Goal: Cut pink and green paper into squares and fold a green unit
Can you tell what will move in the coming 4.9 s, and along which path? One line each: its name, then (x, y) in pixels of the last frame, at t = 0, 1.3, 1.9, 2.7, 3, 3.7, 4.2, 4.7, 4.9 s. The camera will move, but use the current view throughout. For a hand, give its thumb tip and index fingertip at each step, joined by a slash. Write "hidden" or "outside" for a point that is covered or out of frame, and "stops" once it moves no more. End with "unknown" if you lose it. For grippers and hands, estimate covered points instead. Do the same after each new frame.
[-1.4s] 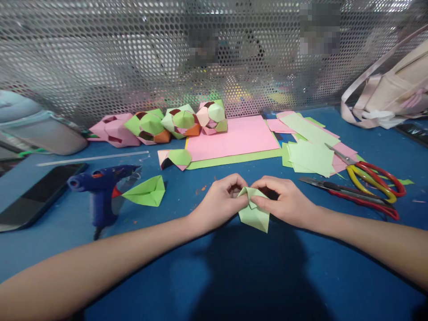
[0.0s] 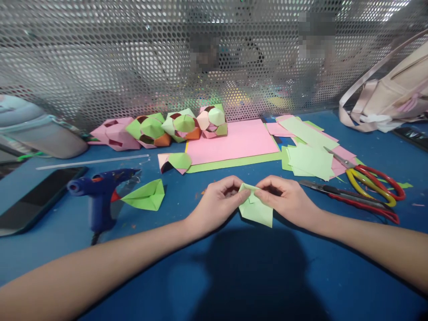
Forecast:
pale green folded paper: (255, 206) (256, 200) (252, 197) (250, 196) (248, 199) (251, 199) (255, 198) (251, 202) (251, 202)
right hand: (257, 192)/(256, 196) (257, 191)/(259, 198) (258, 191)/(252, 192) (259, 194)/(258, 186) (264, 200)/(252, 196) (263, 187)/(260, 190) (266, 173)/(260, 182) (254, 192)/(253, 196) (255, 191)/(255, 195)

